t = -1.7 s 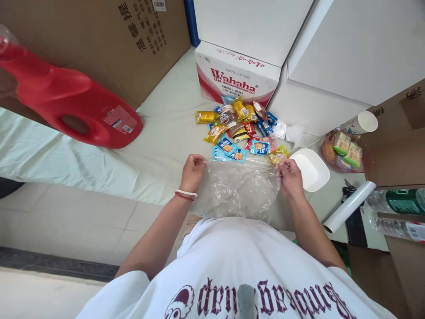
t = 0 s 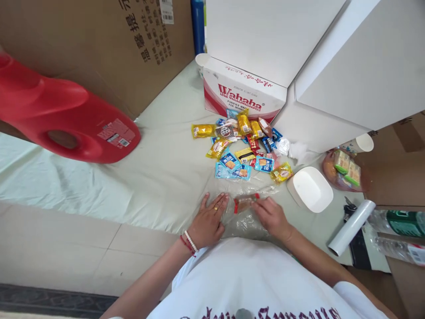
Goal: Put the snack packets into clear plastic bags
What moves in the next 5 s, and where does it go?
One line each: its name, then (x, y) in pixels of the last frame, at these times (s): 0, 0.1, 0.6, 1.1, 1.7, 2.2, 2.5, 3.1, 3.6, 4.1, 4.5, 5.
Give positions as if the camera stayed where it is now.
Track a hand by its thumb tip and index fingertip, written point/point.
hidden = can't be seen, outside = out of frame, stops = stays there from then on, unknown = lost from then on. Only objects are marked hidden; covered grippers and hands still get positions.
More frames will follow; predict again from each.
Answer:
clear plastic bag: (247, 213) (246, 211) (248, 209) (247, 210) (248, 206) (245, 213) (243, 214) (237, 214) (236, 215) (237, 216) (241, 209) (241, 201)
brown and red snack packet: (246, 203) (245, 210) (241, 214) stops
dark brown and white snack packet: (226, 131) (226, 131) (226, 131) (226, 131) (242, 139) (248, 206) (246, 203) (247, 205) (249, 208) (242, 206) stops
left hand: (219, 223)/(230, 198) (218, 222)/(228, 196) (220, 217)/(226, 202) (221, 215)/(226, 202) (223, 218)/(225, 199) (221, 219)/(221, 198) (218, 220)/(224, 202) (217, 217)/(220, 198) (217, 219)/(219, 199) (209, 227)/(221, 217) (207, 232)/(211, 233) (219, 196)/(214, 200)
right hand: (258, 209)/(249, 207) (255, 218)/(246, 216) (275, 148)/(275, 142) (265, 131)/(267, 124) (251, 142)/(247, 140) (255, 209)/(255, 208) (249, 219)/(243, 193) (245, 218)/(241, 194) (250, 218)/(243, 197) (242, 227)/(242, 199) (268, 238)/(264, 240) (265, 197)/(266, 199)

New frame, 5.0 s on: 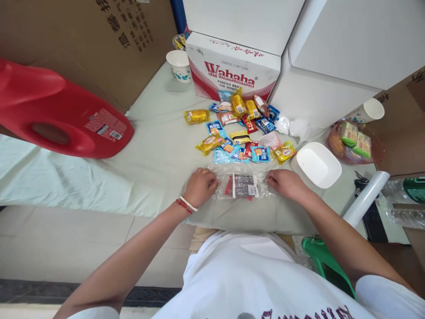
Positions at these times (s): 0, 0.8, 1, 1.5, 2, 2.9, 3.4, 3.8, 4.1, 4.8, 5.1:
clear plastic bag: (242, 183) (229, 179) (228, 183) (247, 188) (259, 185) (290, 169) (334, 148) (360, 136) (365, 144) stops
dark brown and white snack packet: (244, 186) (244, 186) (241, 188) (240, 186) (255, 186) (283, 171) (330, 150) (360, 137) (365, 144) stops
clear plastic bag: (269, 140) (269, 140) (269, 140) (269, 140) (269, 140) (269, 140) (269, 140) (269, 140) (266, 136) (247, 178) (250, 182)
left hand: (218, 179)/(214, 185) (216, 177)/(213, 176) (216, 177)/(213, 179) (225, 186)/(226, 188) (243, 190)/(249, 185) (254, 199)/(249, 184) (212, 207)/(212, 203) (211, 209)/(215, 206) (211, 210)/(216, 207) (249, 179)/(245, 183) (249, 185)/(250, 187)
right hand: (267, 177)/(268, 179) (242, 164)/(241, 164) (240, 180)/(237, 182) (241, 205)/(235, 208) (266, 187)/(266, 181) (269, 182)/(268, 170) unknown

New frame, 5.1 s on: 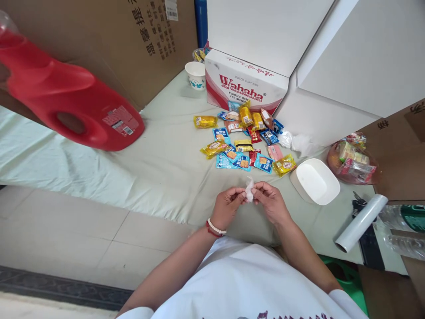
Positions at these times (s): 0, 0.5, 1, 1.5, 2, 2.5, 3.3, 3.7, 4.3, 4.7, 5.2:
clear plastic bag: (249, 191) (250, 183) (247, 185) (252, 186) (253, 203) (242, 203) (249, 186) (250, 189) (244, 189) (248, 192) (243, 198)
left hand: (248, 193)/(248, 195) (239, 183)/(236, 188) (245, 187)/(241, 191) (244, 192)/(240, 193) (245, 203)/(240, 202) (212, 214)/(222, 217) (251, 194)/(245, 196) (252, 197)/(242, 201) (247, 190)/(243, 193) (239, 184)/(236, 188) (233, 178)/(231, 185)
right hand: (251, 191)/(251, 193) (263, 184)/(264, 189) (251, 193)/(251, 191) (259, 183)/(261, 188) (263, 178)/(270, 189) (269, 189)/(273, 196) (267, 174)/(267, 177) (253, 184)/(254, 184) (258, 179)/(254, 179) (260, 184)/(261, 187) (251, 187)/(254, 185)

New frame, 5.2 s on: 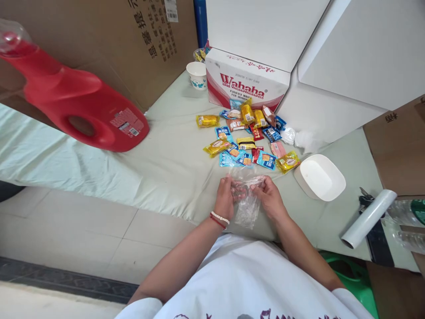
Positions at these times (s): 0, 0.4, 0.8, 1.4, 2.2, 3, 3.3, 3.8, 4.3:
bunch of blue cracker packets: (244, 158) (244, 158) (244, 158) (244, 158) (244, 158) (244, 158) (244, 158) (244, 158) (254, 154)
left hand: (236, 175)/(235, 182) (239, 176)/(242, 185) (235, 176)/(245, 180) (233, 171)/(242, 172) (217, 166)/(225, 170) (227, 209)/(231, 191) (226, 215)/(230, 196) stops
right hand: (254, 184)/(257, 182) (266, 183)/(268, 183) (266, 182)/(266, 182) (271, 203)/(262, 193) (275, 177)/(277, 177) (286, 186)/(284, 187) (266, 161)/(268, 155) (243, 165)/(245, 152) (251, 155)/(256, 155)

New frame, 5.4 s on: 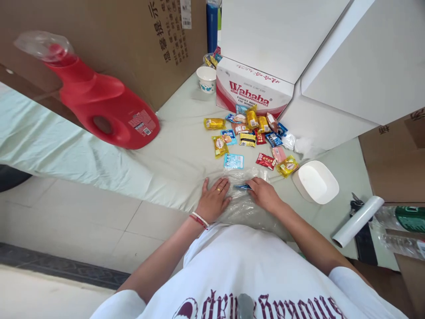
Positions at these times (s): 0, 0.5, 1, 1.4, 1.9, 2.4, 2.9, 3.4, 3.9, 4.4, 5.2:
clear plastic bag: (247, 202) (249, 205) (246, 197) (248, 191) (248, 184) (236, 192) (251, 190) (242, 184) (278, 183) (309, 180) (309, 178)
bunch of blue cracker packets: (242, 187) (241, 187) (247, 190) (247, 190) (247, 190) (243, 189) (247, 189) (242, 185) (278, 183) (307, 180) (309, 178)
clear plastic bag: (304, 145) (304, 145) (304, 145) (304, 145) (304, 145) (304, 145) (304, 145) (304, 145) (304, 145) (304, 145) (291, 154)
left hand: (230, 197)/(233, 182) (234, 197)/(241, 185) (218, 223)/(230, 213) (224, 192)/(223, 197) (228, 180)/(223, 165) (220, 185)/(222, 186) (248, 192)/(250, 190) (239, 190)/(238, 175) (273, 213)/(277, 188) (218, 193)/(216, 188) (227, 196)/(228, 198)
right hand: (251, 189)/(246, 185) (246, 193)/(240, 187) (259, 224)/(254, 204) (275, 197)/(271, 201) (251, 170)/(249, 163) (253, 200)/(238, 195) (265, 190)/(266, 185) (243, 194)/(242, 186) (285, 190)/(284, 187) (319, 176)/(324, 175) (293, 158)/(294, 160)

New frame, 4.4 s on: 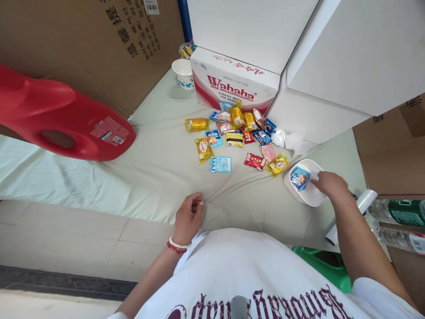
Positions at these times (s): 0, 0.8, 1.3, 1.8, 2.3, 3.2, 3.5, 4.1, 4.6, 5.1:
clear plastic bag: (295, 143) (279, 154) (259, 197) (250, 203) (252, 198) (235, 184) (236, 186) (231, 195) (233, 192) (232, 190)
left hand: (203, 202)/(202, 196) (212, 206)/(214, 207) (239, 188)/(235, 192) (239, 193)/(237, 186) (243, 200)/(241, 200) (239, 195)/(227, 203) (225, 184)/(218, 188) (222, 181)/(217, 187) (230, 190)/(224, 186) (221, 183)/(212, 192)
right hand: (311, 174)/(316, 173) (280, 160)/(283, 161) (275, 192)/(275, 194) (264, 196)/(264, 196) (265, 190)/(264, 188) (243, 192)/(247, 191) (242, 204)/(245, 206) (248, 194)/(250, 197) (239, 198)/(241, 199) (243, 195)/(246, 191)

